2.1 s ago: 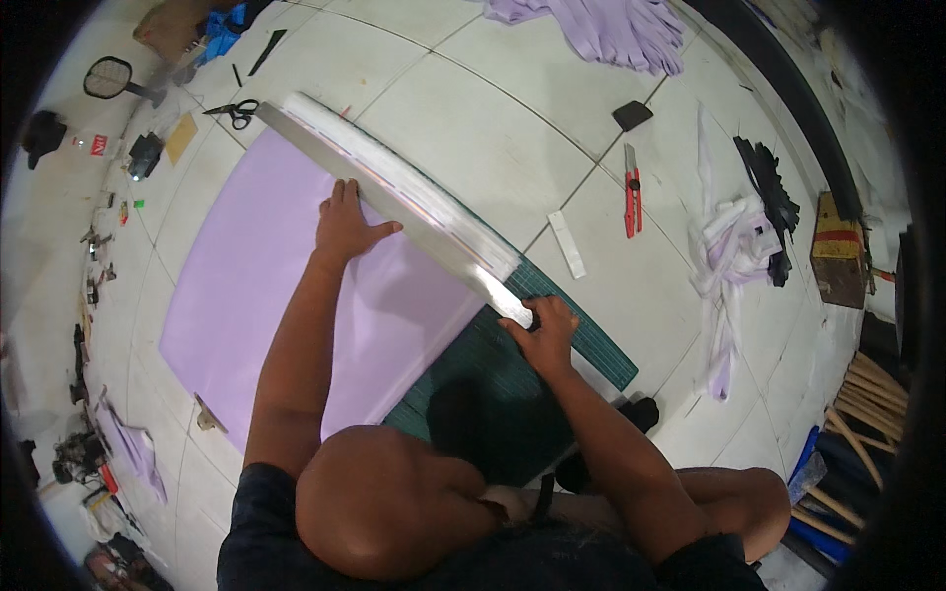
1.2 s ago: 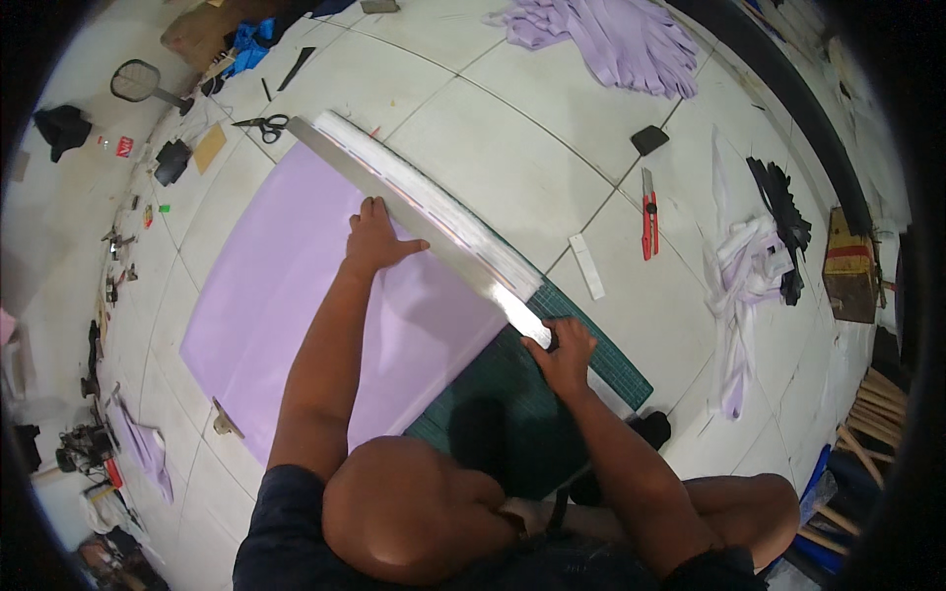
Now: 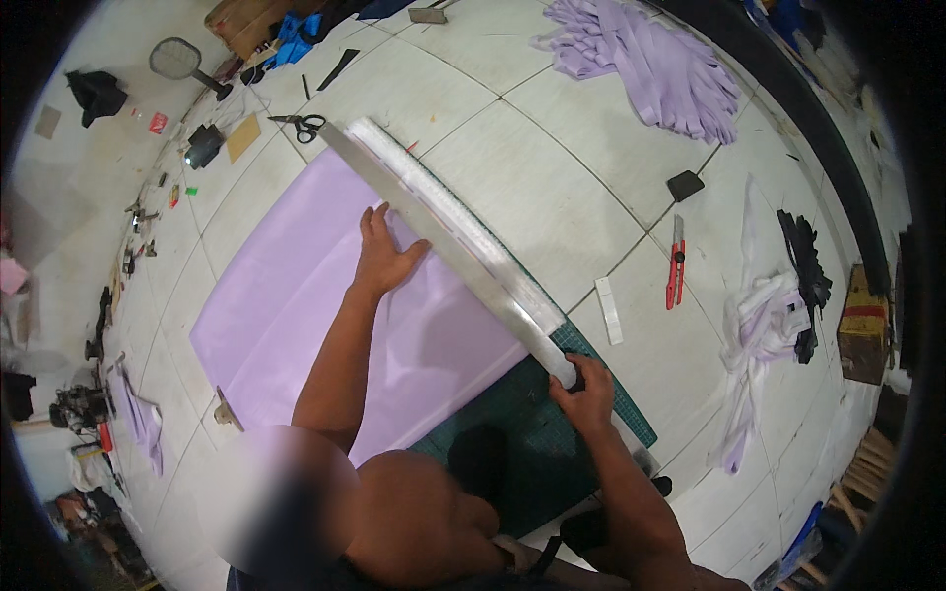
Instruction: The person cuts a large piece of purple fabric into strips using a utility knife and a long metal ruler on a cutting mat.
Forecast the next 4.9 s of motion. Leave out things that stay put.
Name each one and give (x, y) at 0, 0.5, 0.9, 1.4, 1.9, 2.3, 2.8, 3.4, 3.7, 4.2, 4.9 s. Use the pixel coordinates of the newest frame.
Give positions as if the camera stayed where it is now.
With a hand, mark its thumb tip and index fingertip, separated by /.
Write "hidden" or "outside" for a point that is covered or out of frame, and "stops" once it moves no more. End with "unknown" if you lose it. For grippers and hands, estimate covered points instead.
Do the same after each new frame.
long metal ruler: (482, 284) (468, 292) (474, 286) (473, 285) (472, 280) (470, 292) (463, 291) (473, 291) (478, 297) (484, 296) (486, 295)
left hand: (425, 246)/(379, 206) (423, 259)/(393, 213) (430, 256)/(394, 205) (429, 254)/(396, 204) (420, 233)/(381, 198) (373, 212)/(350, 189) (384, 216)/(362, 189) (395, 219)/(370, 184) (400, 229)/(366, 185) (400, 230)/(365, 182) (405, 231)/(376, 198)
right hand: (552, 382)/(568, 357) (539, 390)/(553, 367) (544, 379)/(558, 356) (542, 381)/(556, 357) (543, 381)/(560, 355) (539, 395)/(558, 369) (543, 399)/(559, 373) (541, 396)/(562, 371) stops

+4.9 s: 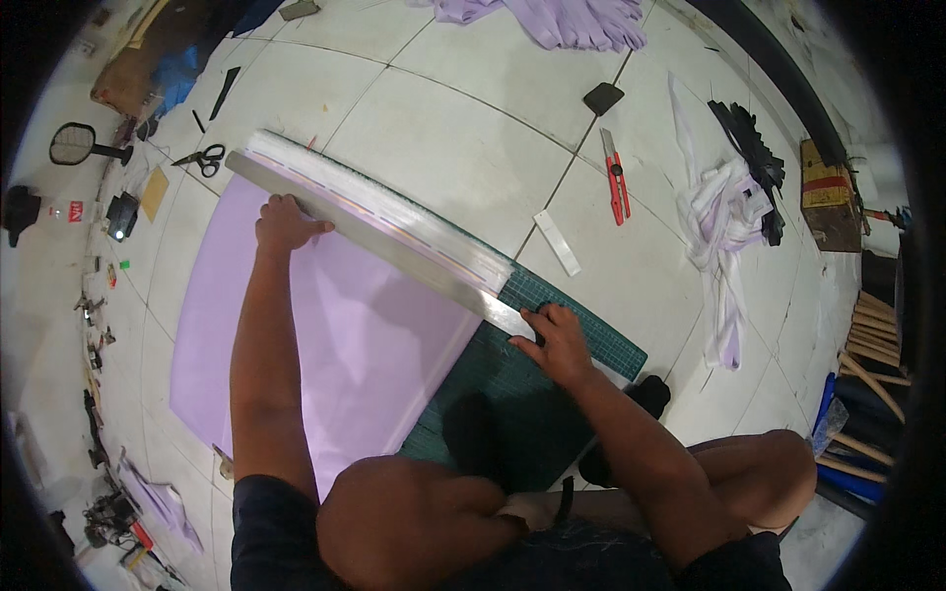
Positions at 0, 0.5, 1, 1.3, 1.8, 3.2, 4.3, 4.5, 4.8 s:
left hand: (327, 229)/(290, 206) (412, 328)/(385, 295) (447, 371)/(431, 337) (443, 374)/(425, 340) (378, 276)/(328, 239) (386, 258)/(322, 213) (372, 266)/(312, 221) stops
right hand: (516, 344)/(523, 312) (479, 283)/(497, 267) (480, 275)/(492, 267) (526, 230)/(539, 218) (500, 336)/(512, 299) (504, 331)/(517, 302) (508, 295)/(520, 273) (586, 187)/(612, 170) (601, 177)/(613, 166)

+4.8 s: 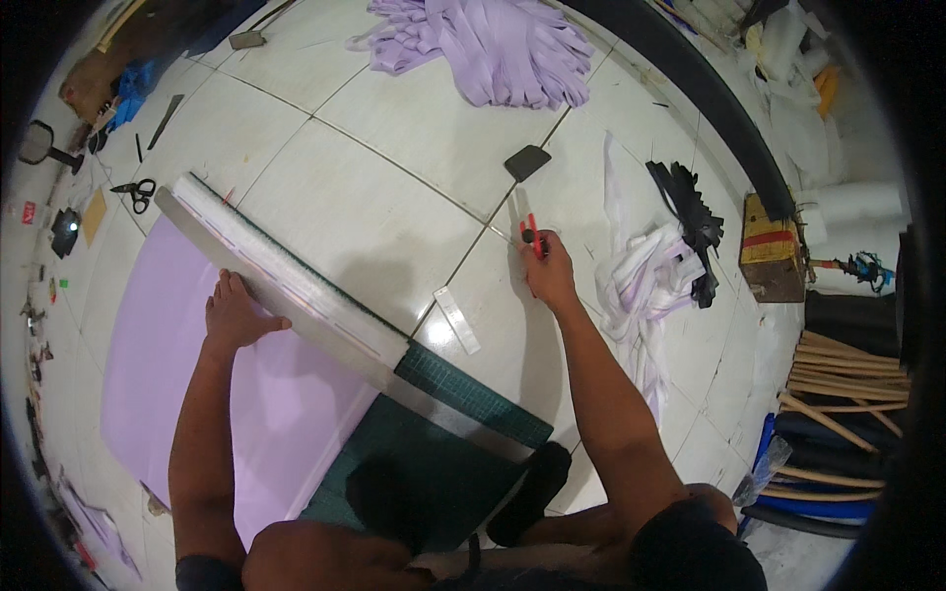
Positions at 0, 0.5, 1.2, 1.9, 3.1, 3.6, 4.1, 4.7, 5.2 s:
long metal ruler: (334, 341) (328, 345) (324, 347) (307, 318) (301, 315) (316, 320) (292, 305) (288, 306) (310, 319)
red utility knife: (531, 235) (573, 197) (545, 197) (306, 306) (317, 323) (445, 396) (277, 288) (270, 286) (428, 390)
right hand: (518, 246)/(533, 233) (567, 187)/(555, 200) (549, 201)/(550, 179) (334, 322)/(331, 303) (349, 345)/(356, 330) (474, 417)/(480, 407) (310, 307)/(317, 297) (305, 308)/(309, 295) (455, 410)/(461, 398)

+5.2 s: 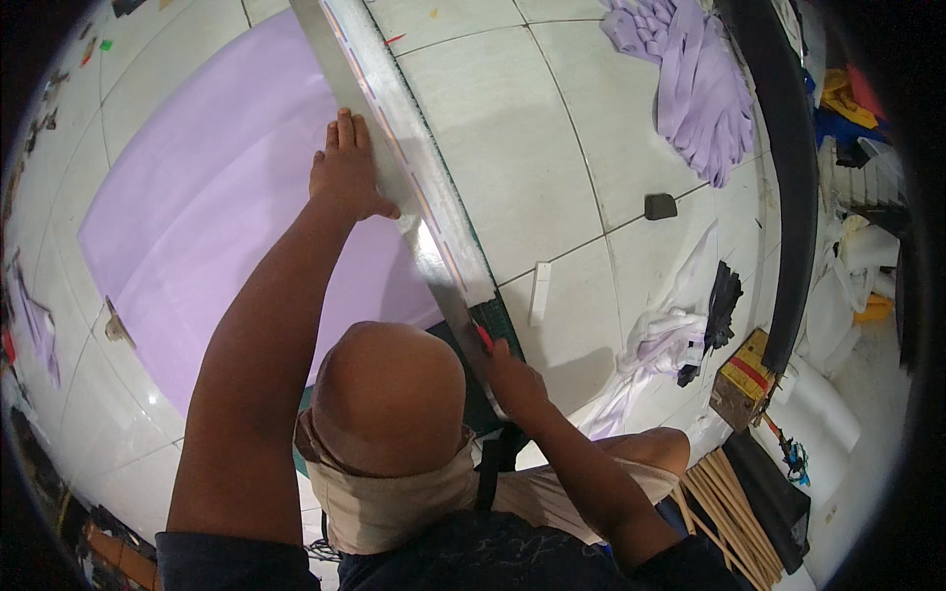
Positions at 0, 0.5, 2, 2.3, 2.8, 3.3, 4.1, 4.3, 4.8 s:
long metal ruler: (409, 216) (401, 193) (405, 208) (406, 213) (412, 215) (405, 213) (416, 234) (422, 238) (482, 283)
red utility knife: (486, 340) (430, 206) (483, 334) (518, 310) (514, 252) (481, 244) (474, 261) (467, 317) (502, 307)
white and purple fabric edge strip: (412, 142) (412, 142) (412, 142) (412, 142) (423, 157) (452, 163) stops
left hand: (389, 218)/(354, 118) (392, 218)/(357, 117) (387, 219)/(352, 119) (384, 217)/(350, 119) (384, 217)/(352, 116) (387, 217)/(350, 117) (379, 213)/(347, 114) (380, 209)/(348, 111) (397, 326)/(395, 274)
right hand: (492, 363)/(500, 354) (435, 236)/(448, 229) (485, 360)/(491, 345) (499, 334)/(516, 328) (475, 263)/(491, 258) (463, 255)/(484, 254) (446, 287)/(476, 272) (445, 341)/(477, 326) (492, 330)/(515, 324)

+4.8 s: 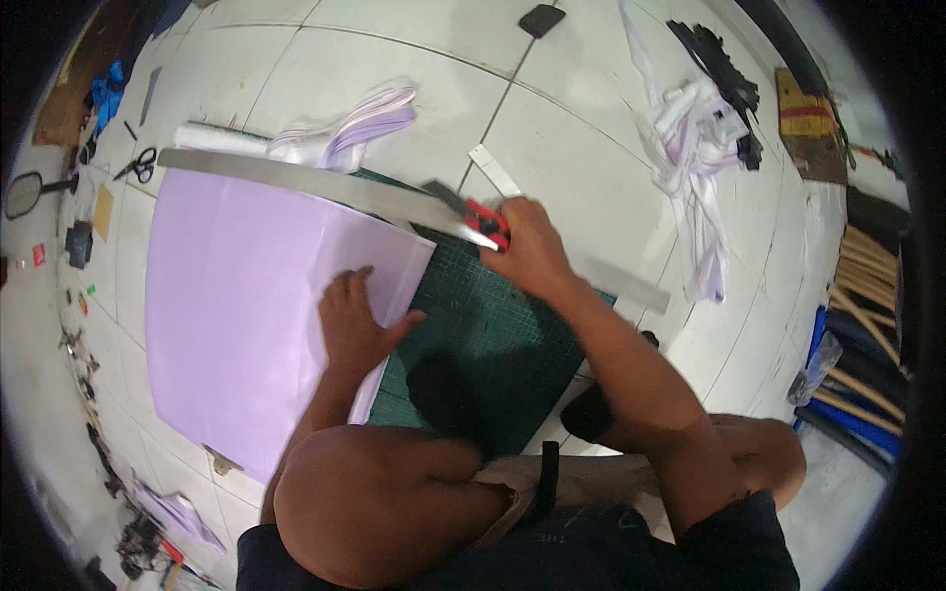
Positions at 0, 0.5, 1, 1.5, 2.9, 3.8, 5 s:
long metal ruler: (408, 207) (415, 148) (415, 150) (415, 150) (415, 150) (371, 150) (306, 209)
red utility knife: (479, 220) (486, 142) (387, 185) (394, 166) (460, 259) (551, 171) (502, 270)
left hand: (403, 308)/(363, 265) (359, 301)/(349, 282) (393, 311)/(367, 284) (372, 301)/(357, 285) (413, 224)/(410, 217) (265, 226)/(237, 215) (226, 197)/(192, 173)
right hand: (489, 248)/(505, 224) (494, 177)/(502, 153) (391, 224)/(405, 200) (397, 215)/(404, 187) (488, 281)/(484, 261) (557, 208)/(567, 171) (493, 301)/(510, 276)

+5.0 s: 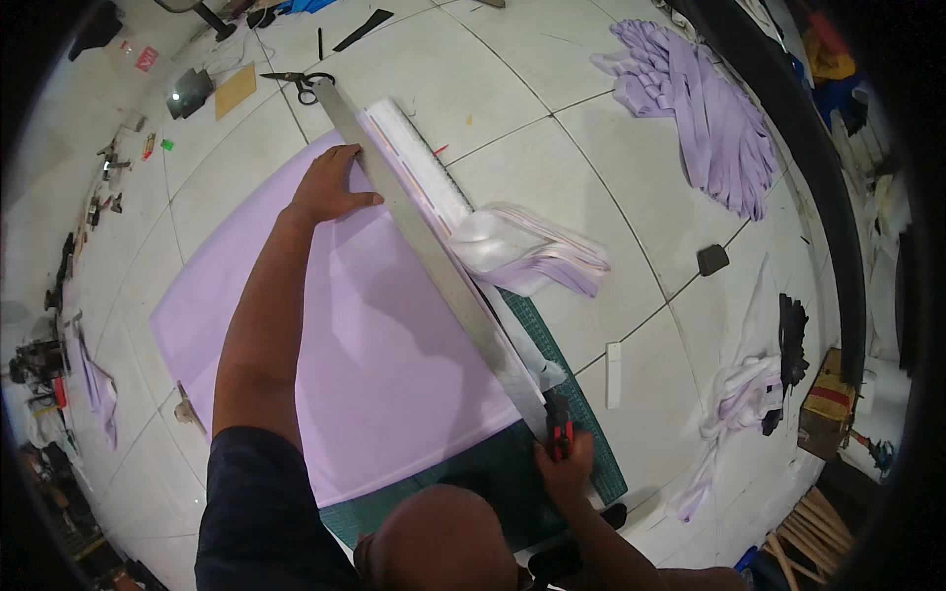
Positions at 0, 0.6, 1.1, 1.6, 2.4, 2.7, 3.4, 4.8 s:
long metal ruler: (455, 290) (451, 268) (443, 256) (443, 256) (447, 269) (446, 267) (453, 269) (449, 262)
red utility knife: (560, 431) (564, 421) (559, 434) (563, 440) (560, 448) (561, 445) (560, 444) (471, 181)
right hand: (538, 450)/(564, 439) (547, 443)/(573, 438) (545, 447)/(569, 445) (549, 442)/(573, 447) (542, 453)/(563, 446) (539, 452)/(560, 449) (541, 453)/(563, 443) (471, 209)/(480, 197)

